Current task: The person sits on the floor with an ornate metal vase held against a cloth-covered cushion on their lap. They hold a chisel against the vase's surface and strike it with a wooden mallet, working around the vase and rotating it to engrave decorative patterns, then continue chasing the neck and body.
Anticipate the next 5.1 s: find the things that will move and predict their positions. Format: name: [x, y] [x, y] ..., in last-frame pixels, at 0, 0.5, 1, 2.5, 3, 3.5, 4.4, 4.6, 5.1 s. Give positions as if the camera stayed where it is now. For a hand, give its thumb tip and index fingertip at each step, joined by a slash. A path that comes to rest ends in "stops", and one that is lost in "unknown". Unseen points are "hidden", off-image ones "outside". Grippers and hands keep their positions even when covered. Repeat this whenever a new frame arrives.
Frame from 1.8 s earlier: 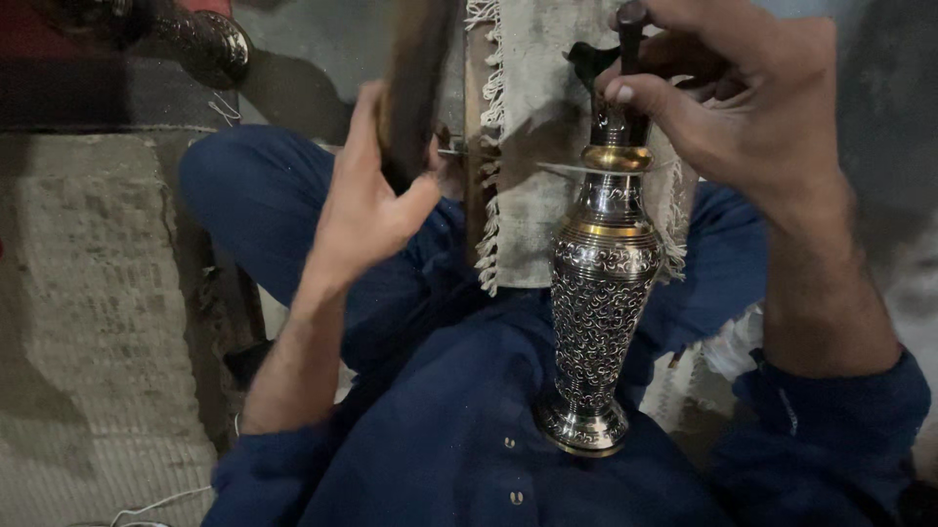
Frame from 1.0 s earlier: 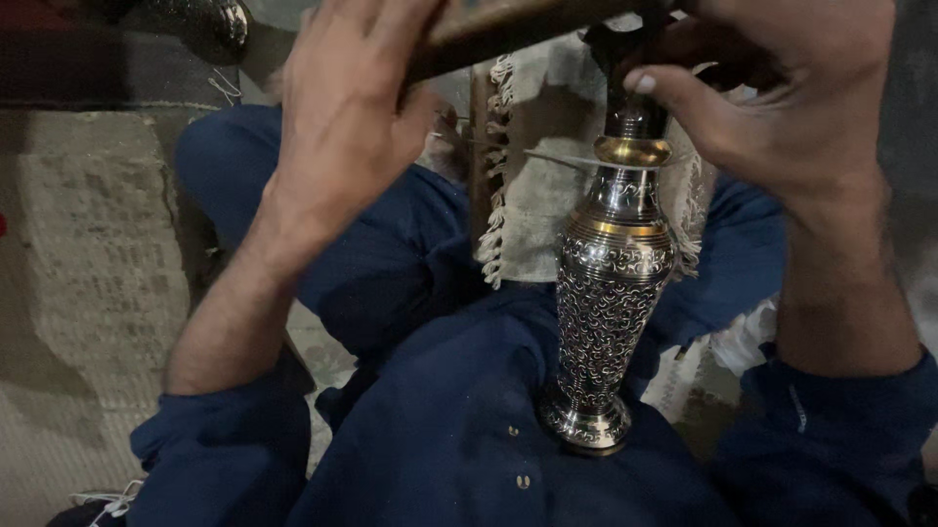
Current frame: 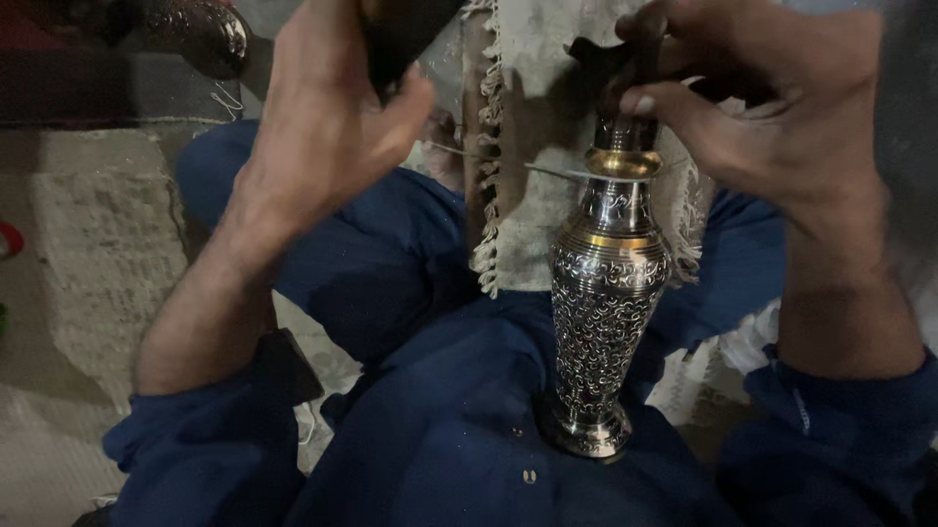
flat wooden mallet: [410, 32] [522, 15] [462, 45] [581, 19] outside [578, 14] outside outside [430, 134]
dark metal chisel: [646, 64] [650, 56] [607, 59] [667, 76] [651, 69] [658, 94] [648, 55] [638, 70] [880, 25]
left hand: [414, 77]/[408, 14] [401, 75]/outside [391, 109]/[387, 2] [414, 67]/outside [440, 23]/outside [418, 13]/outside [416, 55]/outside [395, 64]/outside [418, 166]/[427, 63]
right hand: [641, 95]/[664, 48] [641, 83]/[653, 23] [633, 84]/[636, 25] [661, 96]/[710, 31] [649, 109]/[681, 53] [648, 105]/[671, 54] [656, 83]/[674, 25] [638, 104]/[655, 23] [842, 36]/[890, 6]

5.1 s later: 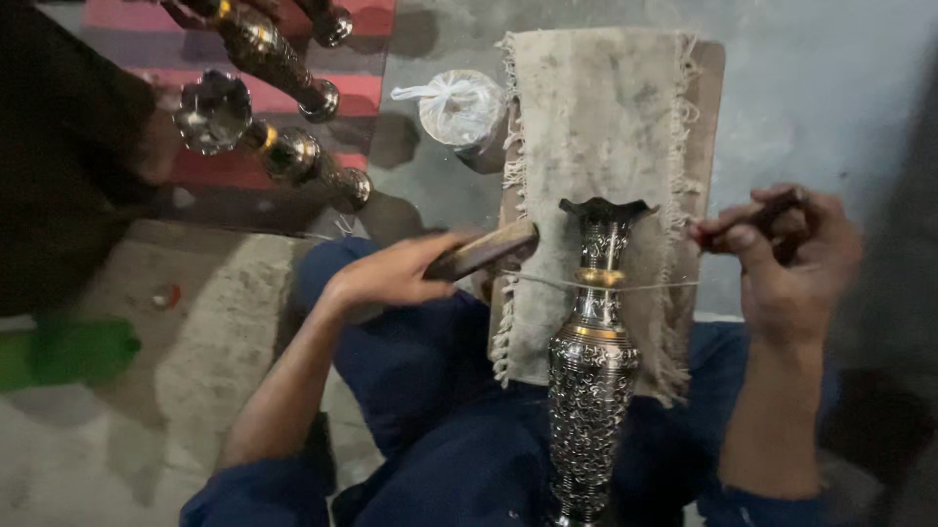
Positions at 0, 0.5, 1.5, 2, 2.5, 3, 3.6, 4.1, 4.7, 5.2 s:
flat wooden mallet: [472, 256] [423, 279] [443, 242] [469, 227] [446, 220] [491, 201] [493, 195] [475, 219] [470, 221] [493, 214]
dark metal chisel: [750, 220] [762, 261] [567, 221] [574, 219] [576, 218] [574, 217] [577, 213] [547, 225] [605, 226] [599, 226]
left hand: [460, 274]/[477, 216] [644, 212]/[638, 188] [445, 307]/[436, 260] [443, 258]/[430, 213] [442, 245]/[434, 206] [439, 234]/[439, 195] [443, 234]/[447, 180] [436, 253]/[431, 198] [449, 259]/[440, 208] [449, 237]/[453, 196]
right hand: [730, 224]/[752, 210] [739, 250]/[773, 223] [574, 234]/[562, 202] [587, 234]/[577, 201] [585, 232]/[572, 201] [581, 232]/[569, 200] [584, 229]/[579, 191] [568, 237]/[557, 202] [604, 241]/[613, 207] [605, 242]/[608, 218]

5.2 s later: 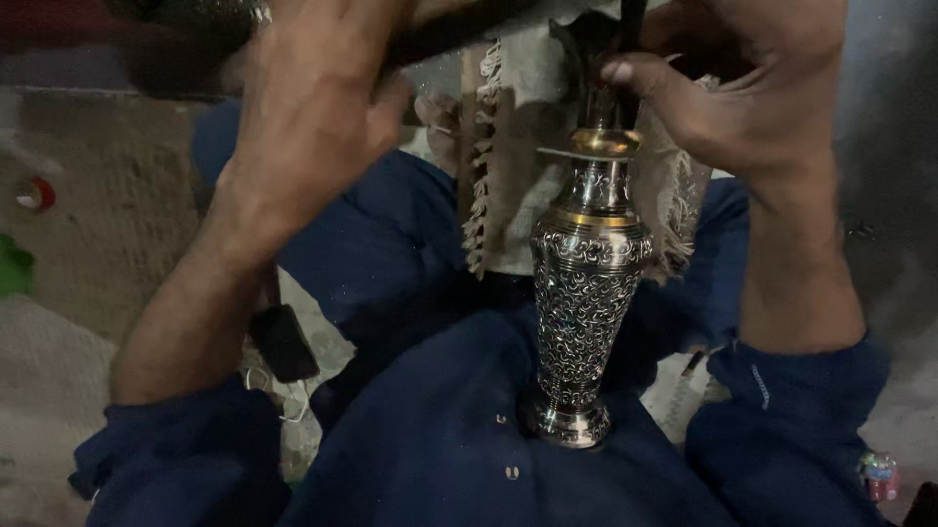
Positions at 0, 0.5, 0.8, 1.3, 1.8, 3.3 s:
flat wooden mallet: [462, 22] [390, 6] [502, 5] outside [340, 20] [375, 162]
dark metal chisel: [630, 37] [632, 38] [633, 44] [628, 33] [615, 27] [815, 73]
left hand: [395, 69]/outside [386, 43]/outside [354, 40]/outside [361, 21]/outside [372, 49]/outside [666, 25]/[662, 18]
right hand: [634, 65]/[649, 21] [637, 66]/outside [636, 59]/[657, 4] [636, 55]/outside [619, 55]/outside [791, 98]/[828, 51]

